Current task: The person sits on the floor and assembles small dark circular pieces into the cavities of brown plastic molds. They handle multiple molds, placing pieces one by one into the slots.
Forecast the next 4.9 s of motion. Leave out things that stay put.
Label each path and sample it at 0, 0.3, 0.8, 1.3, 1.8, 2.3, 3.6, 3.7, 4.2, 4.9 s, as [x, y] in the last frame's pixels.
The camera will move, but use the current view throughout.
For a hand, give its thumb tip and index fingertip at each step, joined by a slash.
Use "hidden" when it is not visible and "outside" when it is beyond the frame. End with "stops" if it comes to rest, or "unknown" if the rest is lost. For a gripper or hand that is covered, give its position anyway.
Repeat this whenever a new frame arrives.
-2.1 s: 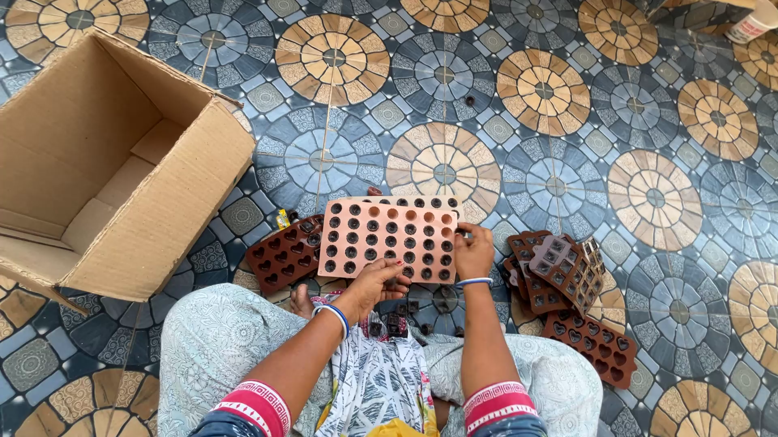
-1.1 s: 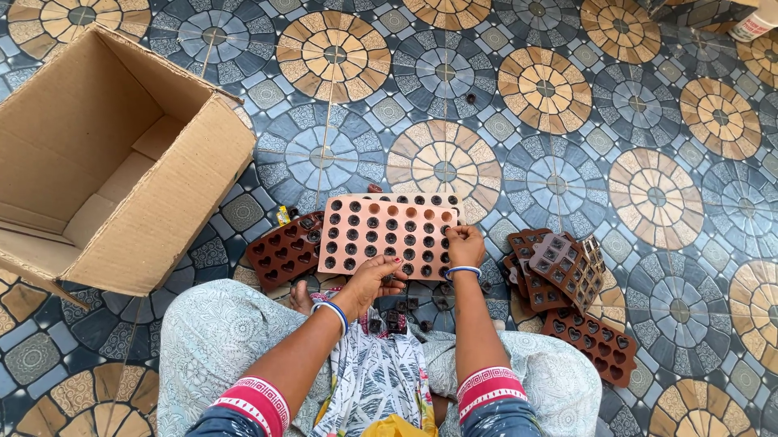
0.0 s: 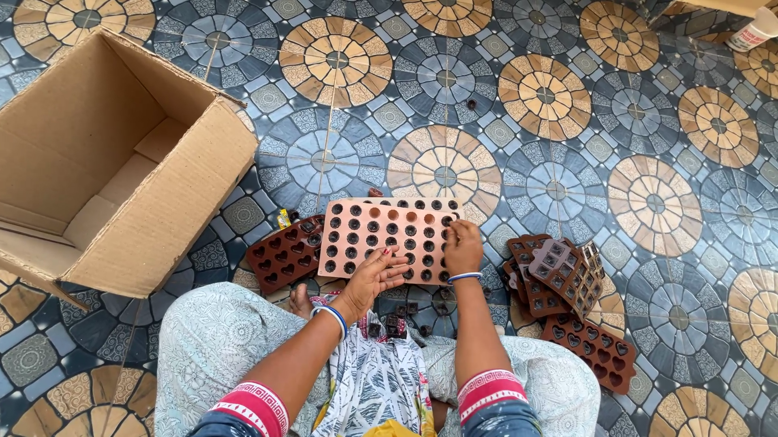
small dark round piece: hidden hidden hidden hidden hidden [440, 291] [423, 222] [424, 222] [431, 225] [431, 225]
left hand: [385, 251]/[398, 248] [385, 250]/[399, 249] [391, 256]/[401, 257] [403, 323]/[401, 313] [393, 347]/[400, 317] [383, 335]/[398, 329] [386, 327]/[394, 320] [386, 326]/[395, 319] [401, 296]/[408, 284] [374, 329]/[377, 326]
right hand: [452, 226]/[453, 223] [437, 230]/[447, 217] [454, 243]/[466, 234] [426, 326]/[430, 319] [473, 304]/[490, 305] [440, 303]/[434, 285] [427, 232]/[420, 224] [427, 237]/[419, 226] [466, 268]/[464, 252] [463, 255]/[463, 250]

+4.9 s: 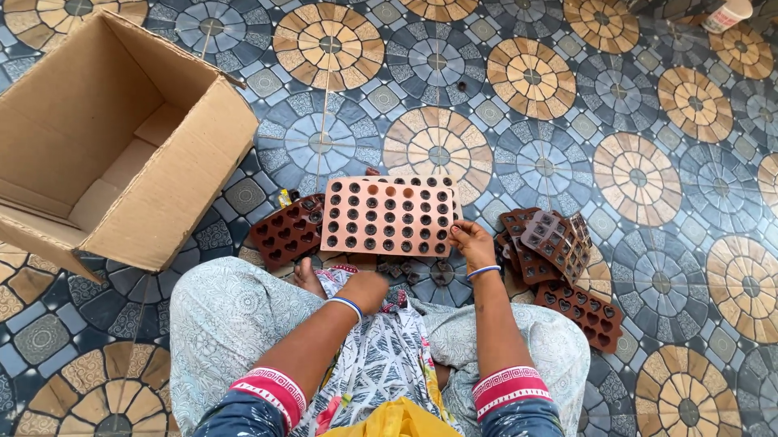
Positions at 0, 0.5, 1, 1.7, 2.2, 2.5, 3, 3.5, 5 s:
small dark round piece: hidden hidden hidden hidden hidden [398, 288] [417, 233] [390, 192] hidden
left hand: [371, 299]/[374, 297] [379, 287]/[386, 277] [381, 287]/[386, 280] [401, 310]/[397, 297] [398, 318]/[394, 306] [397, 311]/[393, 296] [394, 259]/[393, 249] [380, 232]/[380, 226] [369, 230]/[371, 230]
right hand: [454, 228]/[453, 223] [418, 199]/[420, 193] [409, 194]/[412, 195] [409, 317]/[411, 305] [402, 308]/[401, 301] [404, 290]/[401, 282] [420, 240]/[419, 227] [392, 197]/[393, 191] [384, 200]/[378, 191]

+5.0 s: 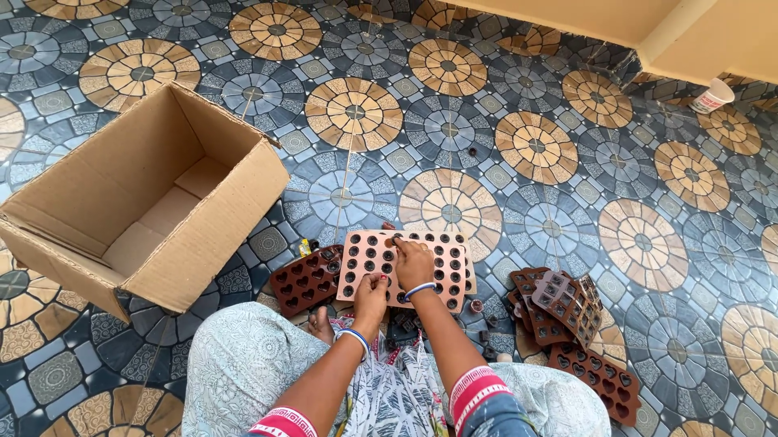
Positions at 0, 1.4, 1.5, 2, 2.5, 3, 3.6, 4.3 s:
small dark round piece: [390, 242] [405, 256] stops
left hand: [385, 277]/[386, 277] [398, 289]/[391, 264] [402, 287]/[392, 260] [407, 286]/[389, 263] [408, 291]/[393, 256] [408, 291]/[394, 254] [422, 276]/[418, 249] [418, 275]/[418, 252]
right hand: [401, 249]/[395, 240] [450, 287]/[466, 272] [449, 288]/[464, 273] [447, 287]/[463, 272] [447, 284]/[460, 263] [428, 285]/[441, 269] [428, 271]/[437, 250] [424, 275]/[425, 253]

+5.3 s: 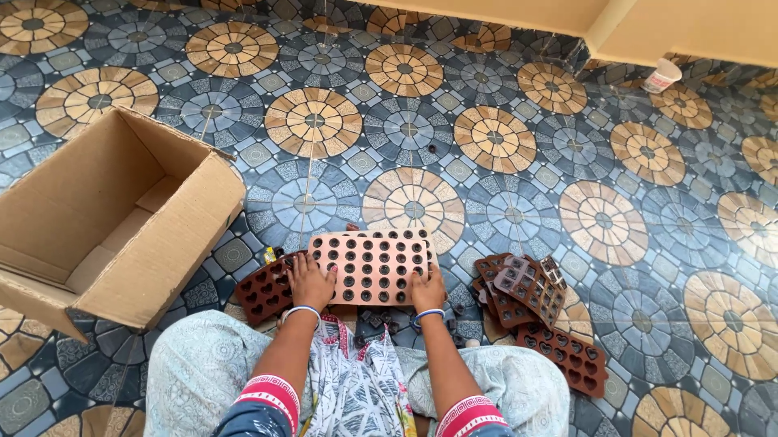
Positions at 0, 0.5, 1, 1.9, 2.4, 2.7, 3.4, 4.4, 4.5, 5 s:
pink mold with round cavities: [368, 269] [367, 272] [369, 275] [384, 292] [420, 287] [430, 256] [394, 254] stops
brown mold with square cavities: [523, 280] [523, 280] [523, 280] [523, 280] [523, 280] [523, 280] [513, 273] [472, 298] [408, 322] [319, 376]
left hand: [334, 269]/[306, 252] [343, 285]/[319, 259] [338, 300]/[306, 287] [340, 296]/[335, 290] [376, 303]/[370, 295] [391, 272]/[383, 261] [484, 357]/[491, 336] [447, 399]/[461, 390] [366, 328]/[386, 323] [316, 370]/[329, 346]
right hand: [414, 271]/[432, 262] [410, 277]/[425, 266] [412, 286]/[426, 277] [448, 280]/[444, 275] [483, 270]/[480, 262] [480, 262]/[479, 255] [478, 293]/[507, 256] [473, 309]/[492, 295] [428, 336]/[431, 314] [331, 422]/[332, 385]

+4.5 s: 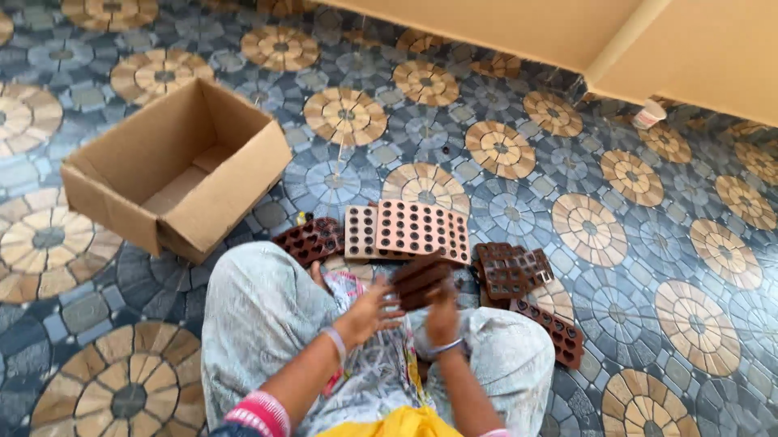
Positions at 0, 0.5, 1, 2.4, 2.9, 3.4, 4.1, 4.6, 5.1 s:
brown mold with square cavities: [421, 279] [352, 297] [349, 305] [360, 303] [363, 301] [363, 305] [362, 298] stops
left hand: [386, 281]/[401, 284] [348, 303]/[358, 288] [347, 302]/[353, 299] [353, 302]/[357, 296] [352, 299]/[356, 294] [351, 297]/[355, 293] [357, 302]/[358, 298] [352, 302]/[355, 301] [344, 295]/[347, 295]
right hand: [436, 295]/[439, 277] [362, 335]/[364, 306] [362, 306]/[364, 292] [363, 305]/[364, 294] [362, 304]/[368, 295] [378, 297]/[379, 292] [361, 310]/[366, 298] [363, 308]/[364, 301] [379, 300]/[384, 291]

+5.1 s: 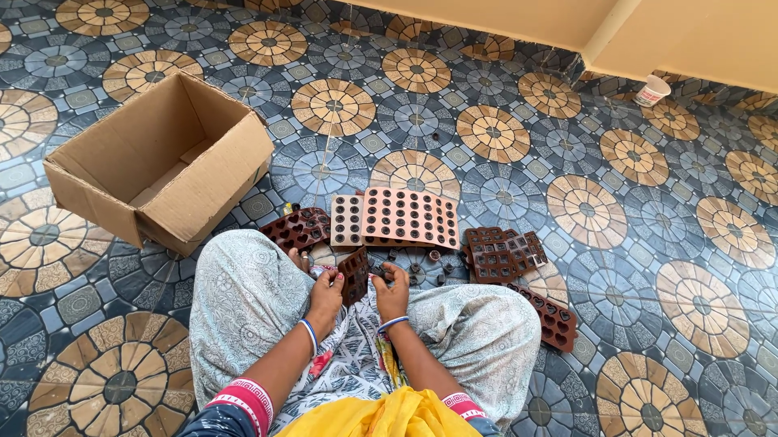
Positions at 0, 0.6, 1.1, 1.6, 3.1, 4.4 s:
left hand: [341, 274]/[344, 273] [351, 280]/[343, 270] [347, 282]/[347, 268] [346, 275]/[341, 263] [350, 278]/[349, 268] [360, 286]/[359, 278]
right hand: [375, 278]/[381, 269] [355, 291]/[357, 275] [359, 284]/[365, 279] [356, 288]/[362, 280] [371, 279]/[371, 269] [368, 281]/[363, 274]

